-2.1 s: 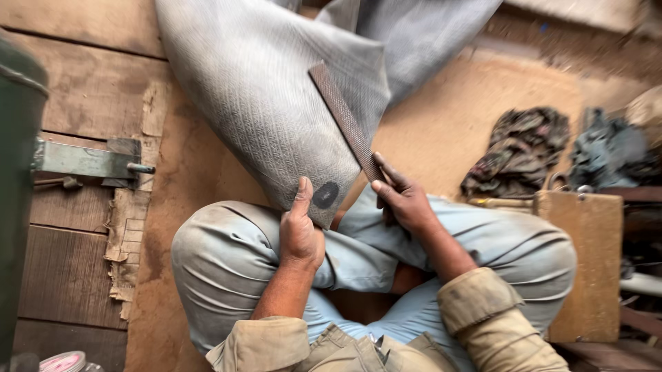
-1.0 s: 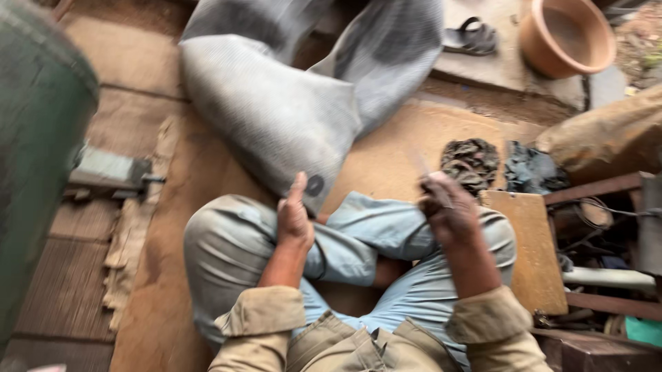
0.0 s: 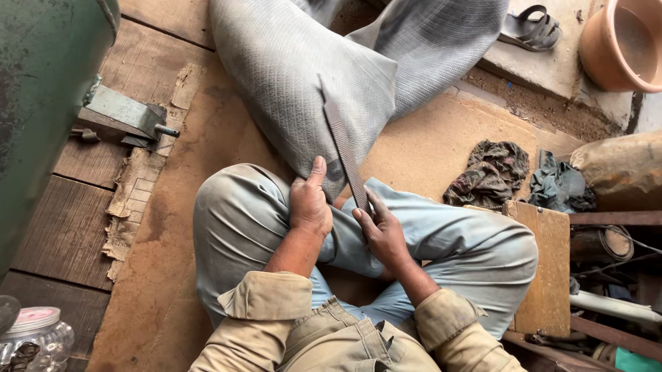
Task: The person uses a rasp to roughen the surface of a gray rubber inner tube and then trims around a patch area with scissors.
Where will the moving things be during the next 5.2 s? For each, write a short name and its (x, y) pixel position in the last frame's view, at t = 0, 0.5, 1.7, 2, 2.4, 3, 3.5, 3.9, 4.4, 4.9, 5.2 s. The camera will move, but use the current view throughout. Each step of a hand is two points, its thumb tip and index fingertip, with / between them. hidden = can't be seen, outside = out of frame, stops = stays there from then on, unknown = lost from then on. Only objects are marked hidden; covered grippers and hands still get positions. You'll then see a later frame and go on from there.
metal rasp: (344, 153) (337, 139) (339, 141) (352, 140) (353, 182) (344, 167) (260, 118) (342, 150) (352, 173) (326, 154) (313, 128)
left hand: (316, 157)/(323, 154) (320, 158)/(326, 164) (322, 160)/(329, 160) (318, 161)/(327, 158) (325, 162)/(330, 165) (315, 165)/(326, 162) (295, 158)/(309, 165) (296, 161)/(307, 155) (298, 157)/(312, 157) (293, 160)/(304, 162) (293, 159)/(306, 157)
right hand: (358, 210)/(364, 192) (356, 206)/(362, 180) (356, 210)/(361, 186) (373, 208)/(376, 186) (373, 241)/(377, 218) (384, 218)/(383, 192) (328, 175)/(325, 149) (387, 194)/(385, 177) (397, 199)/(395, 180) (382, 186)/(379, 168) (376, 177)/(372, 165)

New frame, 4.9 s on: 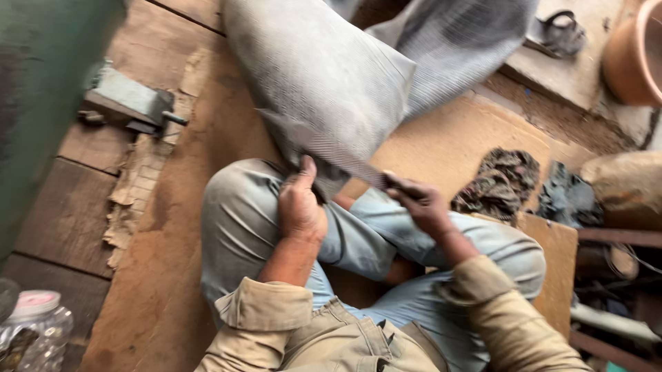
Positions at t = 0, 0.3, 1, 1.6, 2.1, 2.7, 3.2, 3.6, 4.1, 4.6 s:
metal rasp: (336, 155) (325, 127) (273, 126) (279, 114) (335, 133) (326, 139) (371, 167) (305, 150) (490, 137) (387, 146)
gray rubber inner tube: (336, 70) (332, 69) (339, 71) (341, 73) (338, 73) (335, 70) (332, 72) (339, 74) (375, 78) (375, 79)
left hand: (303, 160)/(315, 162) (304, 159)/(317, 157) (310, 165)/(320, 162) (309, 160)/(322, 158) (310, 159)/(320, 161) (308, 161)/(317, 157) (304, 159)/(319, 164) (308, 164)/(318, 162) (340, 172)/(357, 176) (339, 172)/(351, 168)
right hand: (392, 192)/(389, 173) (385, 182)/(382, 169) (352, 183)/(349, 163) (350, 179)/(349, 159) (382, 187)/(382, 183) (380, 189)/(380, 174) (411, 204)/(410, 188) (367, 188)/(364, 172) (450, 187)/(445, 179) (396, 195)/(409, 190)

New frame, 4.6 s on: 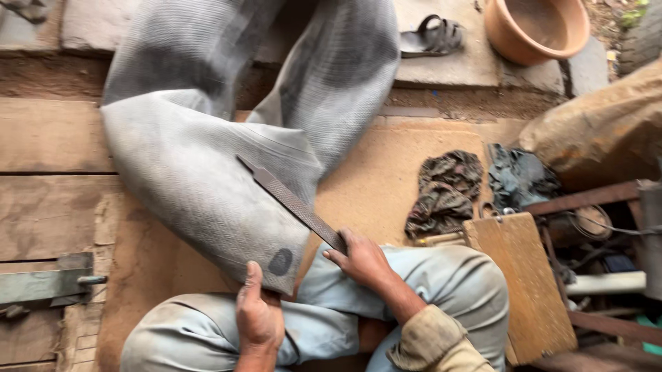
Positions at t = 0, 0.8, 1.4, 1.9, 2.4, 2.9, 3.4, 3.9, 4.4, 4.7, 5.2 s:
metal rasp: (298, 208) (333, 192) (346, 217) (371, 168) (289, 238) (298, 245) (249, 200) (279, 251) (312, 286) (259, 195) (284, 248)
gray rubber inner tube: (248, 160) (237, 175) (228, 170) (219, 167) (218, 173) (214, 168) (209, 170) (205, 176) (205, 175) (214, 175) (207, 170)
left hand: (249, 269)/(264, 254) (245, 279)/(258, 253) (236, 262)/(253, 238) (236, 264)/(250, 241) (260, 274)/(267, 258) (276, 287)/(268, 271) (278, 287)/(277, 277) (276, 289)/(272, 281) (280, 289)/(268, 296) (284, 286)/(272, 298) (280, 285)/(278, 290)
right hand: (326, 253)/(340, 239) (338, 239)/(346, 236) (355, 242)/(356, 246) (375, 214)/(354, 203) (321, 285)/(320, 294) (334, 303)/(332, 284) (291, 265)/(291, 239) (317, 320)/(314, 291) (344, 348)/(339, 314) (291, 261)/(292, 233) (317, 317)/(316, 288)

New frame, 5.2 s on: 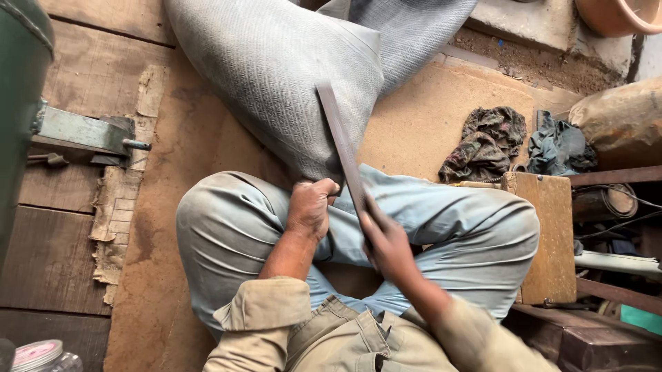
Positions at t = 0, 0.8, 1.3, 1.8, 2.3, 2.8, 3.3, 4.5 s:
metal rasp: (345, 155) (329, 99) (338, 152) (363, 130) (362, 125) (359, 124) (433, 111) (369, 137)
gray rubber inner tube: (298, 57) (300, 69) (298, 62) (305, 66) (318, 70) (314, 71) (312, 68) (315, 75)
left hand: (337, 186)/(335, 189) (333, 186)/(335, 186) (331, 185)/(335, 186) (330, 179)/(334, 179) (325, 173)/(337, 165) (319, 171)/(320, 157) (320, 164)/(318, 153) (316, 171)/(322, 160)
right hand: (365, 221)/(365, 200) (348, 162)/(351, 140) (362, 218)/(364, 196) (388, 181)/(396, 158) (382, 176)/(383, 189) (375, 173)/(383, 151) (406, 164)/(413, 166) (375, 191)/(385, 186)

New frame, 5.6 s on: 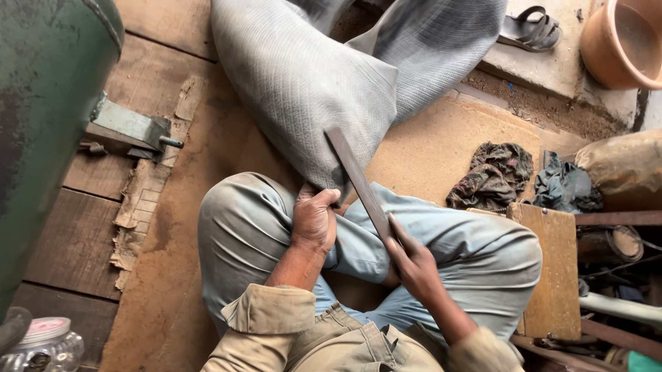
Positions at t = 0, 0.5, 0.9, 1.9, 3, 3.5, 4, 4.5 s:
metal rasp: (362, 188) (328, 113) (367, 218) (352, 104) (342, 151) (361, 209) (373, 188) (348, 119)
gray rubber inner tube: (321, 81) (322, 80) (318, 73) (325, 78) (349, 70) (325, 70) (328, 72) (325, 79)
left hand: (336, 191)/(332, 173) (338, 188)/(340, 180) (338, 191)/(335, 179) (341, 194)/(342, 181) (349, 195)/(351, 179) (340, 192)/(342, 178) stops
right hand: (389, 242)/(392, 217) (353, 181)/(358, 159) (390, 265)/(391, 237) (373, 173)/(375, 152) (371, 203)/(368, 177) (387, 263)/(387, 237) (403, 243)/(403, 220) (372, 186)/(375, 165)

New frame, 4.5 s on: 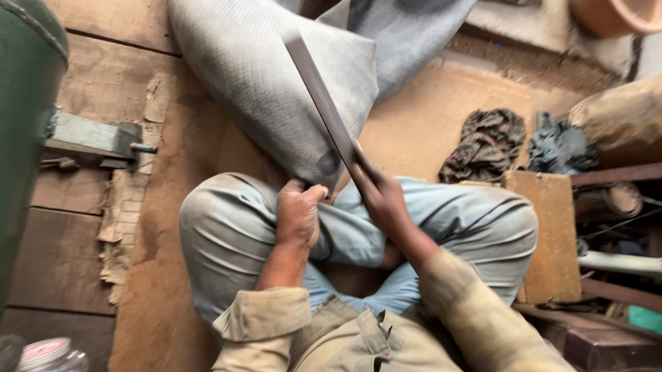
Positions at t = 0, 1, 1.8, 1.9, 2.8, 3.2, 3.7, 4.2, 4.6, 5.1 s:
metal rasp: (325, 106) (337, 166) (298, 98) (313, 86) (362, 211) (316, 84) (307, 119) (356, 204) (334, 122) (316, 99)
right hand: (358, 174)/(359, 152) (366, 229)/(366, 206) (333, 160)/(335, 135) (345, 154)/(346, 134) (397, 256)/(394, 229) (348, 156)/(351, 134) (341, 179)/(344, 155) (390, 263)/(389, 237) (368, 185)/(370, 163) (344, 165)/(346, 140)

